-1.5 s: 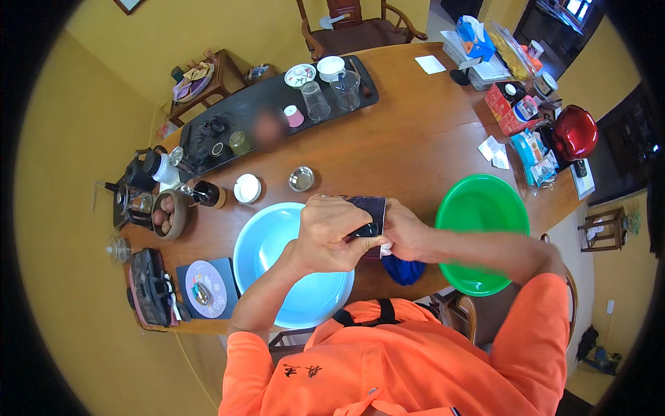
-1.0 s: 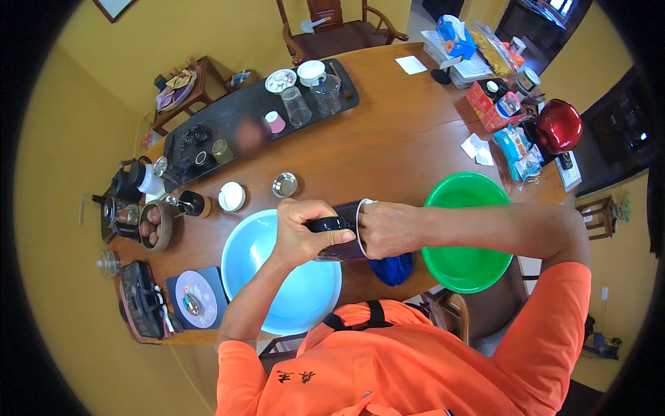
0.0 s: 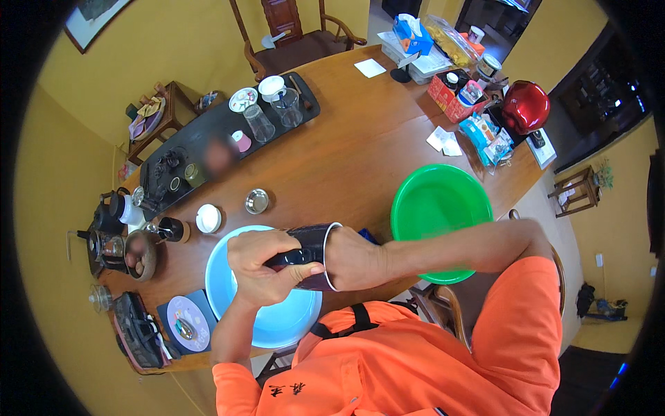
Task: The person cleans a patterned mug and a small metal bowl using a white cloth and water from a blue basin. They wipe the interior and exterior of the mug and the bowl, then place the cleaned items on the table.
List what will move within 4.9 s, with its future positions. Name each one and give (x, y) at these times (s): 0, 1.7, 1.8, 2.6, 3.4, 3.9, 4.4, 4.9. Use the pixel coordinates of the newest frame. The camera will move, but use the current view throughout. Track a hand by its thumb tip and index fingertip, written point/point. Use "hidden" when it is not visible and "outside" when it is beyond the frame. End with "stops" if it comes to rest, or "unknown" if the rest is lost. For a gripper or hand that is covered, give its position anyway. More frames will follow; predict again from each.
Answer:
dark blue patterned mug: (308, 257) (303, 247) (303, 252) (289, 259) (293, 264) (300, 264) (284, 256) (278, 262)
left hand: (326, 263)/(298, 252) (268, 230)/(290, 215) (271, 236)/(291, 219) (274, 267)/(270, 224) (272, 250)/(278, 232) (275, 243)/(293, 237) (265, 255)/(261, 227) (245, 251)/(266, 243)
right hand: (313, 266)/(301, 254) (333, 279)/(309, 258) (336, 281)/(313, 264) (289, 270)/(280, 262) (294, 280)/(288, 272) (314, 280)/(304, 276) (284, 257)/(279, 254) (327, 234)/(312, 222)

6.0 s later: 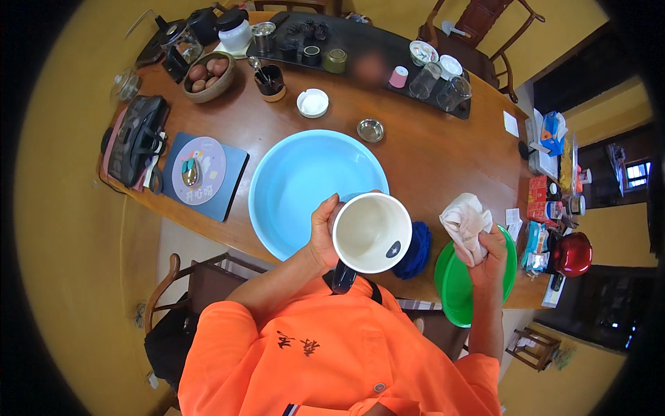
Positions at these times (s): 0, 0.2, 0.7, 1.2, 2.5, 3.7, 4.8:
dark blue patterned mug: (369, 232) (374, 214) (369, 225) (363, 213) (372, 223) (381, 220) (389, 230)
white cloth: (465, 224) (470, 220) (425, 197) (389, 240) hidden hidden hidden
left hand: (332, 193)/(370, 196) (335, 187)/(373, 191) (348, 190)/(372, 196) (346, 215)/(353, 172) (356, 224)/(367, 182) (370, 230)/(372, 179) (357, 215)/(384, 196)
right hand: (481, 232)/(474, 209) (485, 229)/(482, 201) (399, 250)/(393, 241) (392, 213)/(383, 211) (368, 253)/(371, 232) (379, 250)/(377, 231) (385, 263)/(382, 241)

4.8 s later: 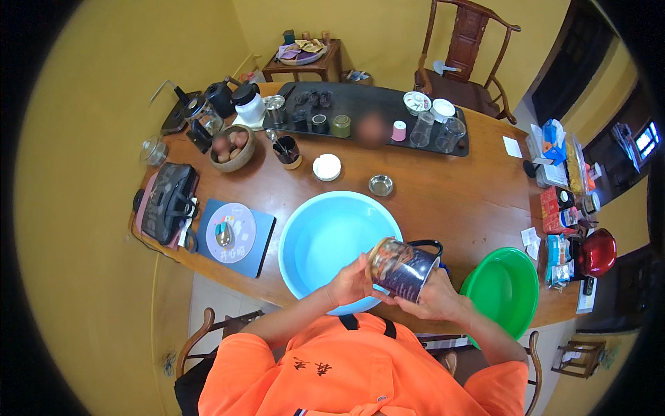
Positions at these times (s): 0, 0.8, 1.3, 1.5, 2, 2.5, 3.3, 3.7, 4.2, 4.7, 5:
dark blue patterned mug: (401, 269) (387, 260) (378, 274) (384, 273) (375, 268) (384, 274) (393, 278) (391, 264) (390, 258) (399, 262) (391, 248)
white cloth: hidden hidden hidden (402, 299) (411, 262) (470, 228) (435, 241) (412, 242) (417, 257) (421, 270) (423, 277)
left hand: (370, 259)/(395, 241) (362, 270)/(375, 225) (372, 258)/(379, 250) (379, 267)/(380, 243) (363, 241)/(381, 248) (353, 240)/(386, 244) (361, 244)/(399, 246) (371, 239)/(394, 247) (382, 247)/(385, 228) (396, 249)/(398, 232) (389, 246)/(390, 216)
right hand: (400, 298)/(396, 279) (390, 280)/(385, 263) (394, 311)/(389, 300) (403, 301)/(387, 284) (408, 286)/(407, 276) (486, 259)/(481, 219) (443, 264)/(452, 226) (441, 270)/(418, 259) (407, 280)/(398, 268) (397, 281)/(388, 264) (409, 252)/(405, 240)

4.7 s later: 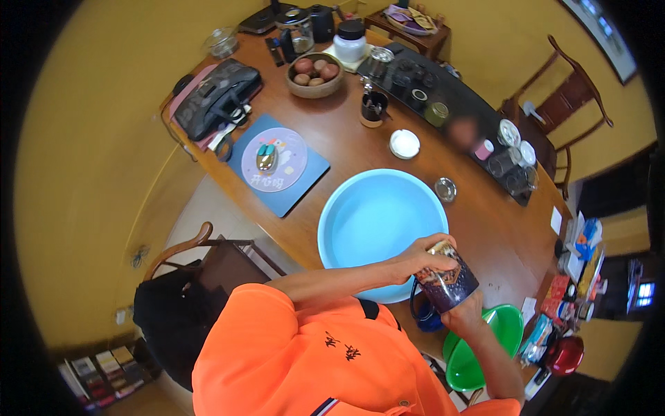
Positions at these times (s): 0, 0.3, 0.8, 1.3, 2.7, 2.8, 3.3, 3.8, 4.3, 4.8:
dark blue patterned mug: (446, 278) (451, 264) (450, 279) (444, 267) (442, 279) (437, 276) (423, 277) (448, 278) (413, 271) (449, 277)
white cloth: (459, 295) (455, 301) (453, 316) hidden (432, 314) (433, 315) (439, 317) (446, 318) hidden hidden
left hand: (452, 266)/(456, 249) (453, 263)/(463, 233) (443, 284)/(458, 247) (429, 243)/(442, 236) (429, 276)/(447, 235) (427, 244)/(445, 239) (429, 267)/(433, 250) (431, 285)/(445, 232) (416, 244)/(425, 245) (434, 254)/(444, 239)
right hand: (434, 294)/(437, 276) (457, 273)/(455, 259) (474, 288)/(455, 267) (428, 298)/(437, 284) (427, 296)/(429, 270) (419, 305)/(426, 284) (406, 316)/(415, 295) (454, 295)/(448, 271) (409, 309)/(417, 300) (437, 302)/(443, 283)

